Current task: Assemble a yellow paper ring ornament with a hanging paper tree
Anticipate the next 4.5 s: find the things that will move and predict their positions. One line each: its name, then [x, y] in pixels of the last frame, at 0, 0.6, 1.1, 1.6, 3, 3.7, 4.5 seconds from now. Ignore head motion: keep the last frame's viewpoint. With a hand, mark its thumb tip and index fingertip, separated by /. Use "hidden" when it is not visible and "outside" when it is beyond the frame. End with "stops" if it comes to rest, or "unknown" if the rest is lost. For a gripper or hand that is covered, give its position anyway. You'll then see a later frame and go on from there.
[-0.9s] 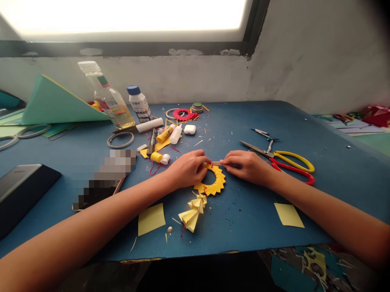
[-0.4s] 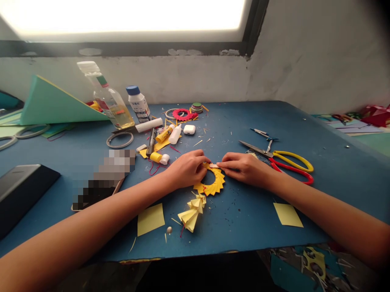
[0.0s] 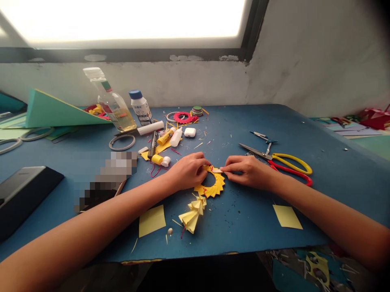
right hand: [227, 173]/[220, 174] [223, 172]/[217, 172] [230, 169]/[227, 170] [230, 168]/[224, 168] [226, 170]/[216, 168] [227, 173]/[214, 176] [227, 170]/[214, 168]

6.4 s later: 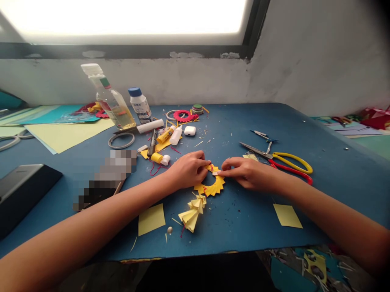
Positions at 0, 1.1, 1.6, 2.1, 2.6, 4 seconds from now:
wooden craft stick: [220, 174] [221, 171] [223, 163] [228, 157] stops
left hand: [206, 168]/[213, 166] [205, 168]/[213, 167] [204, 168]/[213, 165] [212, 169]/[214, 170] [213, 166]/[213, 168] [211, 166]/[205, 166]
right hand: [232, 173]/[217, 177] [233, 171]/[217, 171] [230, 164]/[218, 162] [227, 161]/[223, 158] [226, 165]/[221, 162] [227, 159]/[223, 161]

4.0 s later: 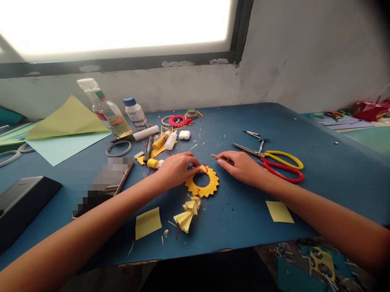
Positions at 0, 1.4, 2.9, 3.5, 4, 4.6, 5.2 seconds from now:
yellow paper ring ornament with hanging tree: [202, 182] [203, 171] [212, 166] [211, 168] [211, 162] [221, 158] [229, 156]
wooden craft stick: [221, 159] [221, 155] hidden hidden hidden [234, 159] [226, 159]
left hand: [204, 168]/[199, 169] [205, 165]/[206, 162] [212, 152]/[214, 151] [213, 154]/[213, 158] [213, 156]/[217, 152] [214, 189]/[229, 175] [219, 182]/[228, 164]
right hand: [219, 161]/[216, 162] [220, 159]/[212, 155] [212, 138]/[209, 141] [211, 139]/[210, 144] [214, 147]/[210, 142] [246, 177]/[239, 191] [247, 167]/[246, 171]

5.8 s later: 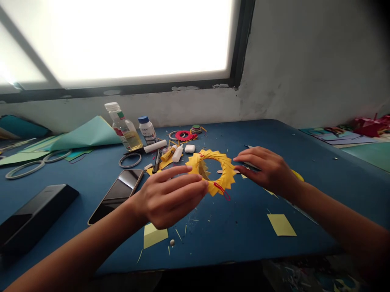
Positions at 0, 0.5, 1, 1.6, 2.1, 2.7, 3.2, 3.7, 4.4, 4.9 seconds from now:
yellow paper ring ornament with hanging tree: [211, 172] [200, 178] [206, 180] [206, 181] [207, 181] [207, 182] [207, 181] [212, 187] stops
wooden craft stick: [224, 171] [226, 172] [222, 179] [217, 188] [217, 191] [219, 195] [229, 188] [218, 174] [209, 182] [212, 183]
left hand: [199, 196]/[211, 198] [201, 192]/[203, 193] [205, 196]/[209, 193] [207, 196]/[209, 195] [208, 195]/[210, 195] [208, 195]/[211, 196] [208, 195]/[210, 196] [213, 205]/[214, 204] [208, 195]/[209, 197] [208, 196]/[208, 197]
right hand: [238, 170]/[233, 164] [230, 172]/[227, 171] [229, 181]/[222, 180] [228, 192]/[219, 190] [228, 202]/[219, 198] [228, 207]/[220, 203] [240, 196]/[230, 192] [226, 179]/[215, 174] [220, 189]/[208, 184] [221, 188]/[214, 192]

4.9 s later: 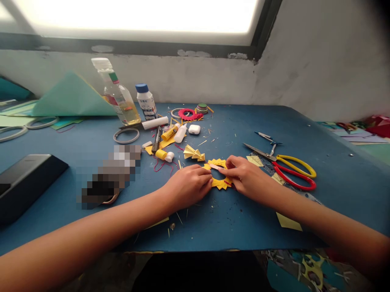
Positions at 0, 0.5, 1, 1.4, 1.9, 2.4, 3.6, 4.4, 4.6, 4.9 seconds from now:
wooden craft stick: [218, 168] [224, 165] [219, 164] [216, 163] [215, 164] [216, 162] [219, 166] [226, 167] [221, 160] [217, 164]
right hand: [227, 174]/[219, 177] [231, 169]/[219, 168] [226, 165]/[215, 162] [226, 167]/[213, 165] [226, 168]/[215, 169] [226, 166]/[215, 163] [232, 171]/[217, 166] [236, 172]/[223, 166] [237, 168]/[222, 162] [231, 169]/[218, 166]

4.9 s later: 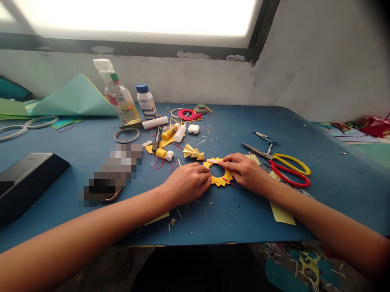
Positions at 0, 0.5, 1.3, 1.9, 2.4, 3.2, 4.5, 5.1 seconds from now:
yellow paper ring ornament with hanging tree: [218, 172] [218, 172] [219, 171] [228, 117] [249, 58] [258, 74] [237, 81] [238, 75]
wooden craft stick: [215, 162] [219, 164] [230, 152] [239, 143] [238, 155] stops
left hand: [213, 178]/[211, 180] [212, 179]/[211, 180] [208, 181]/[212, 178] [206, 118]/[207, 117] [228, 47]/[214, 63] [225, 72]/[221, 78] [183, 139]/[184, 139] [183, 136]/[183, 138]
right hand: [229, 167]/[216, 164] [232, 167]/[217, 168] [237, 154]/[227, 150] [243, 146]/[236, 145] [247, 139]/[239, 141] outside/[251, 37] [242, 39]/[244, 45] [243, 26]/[243, 34]

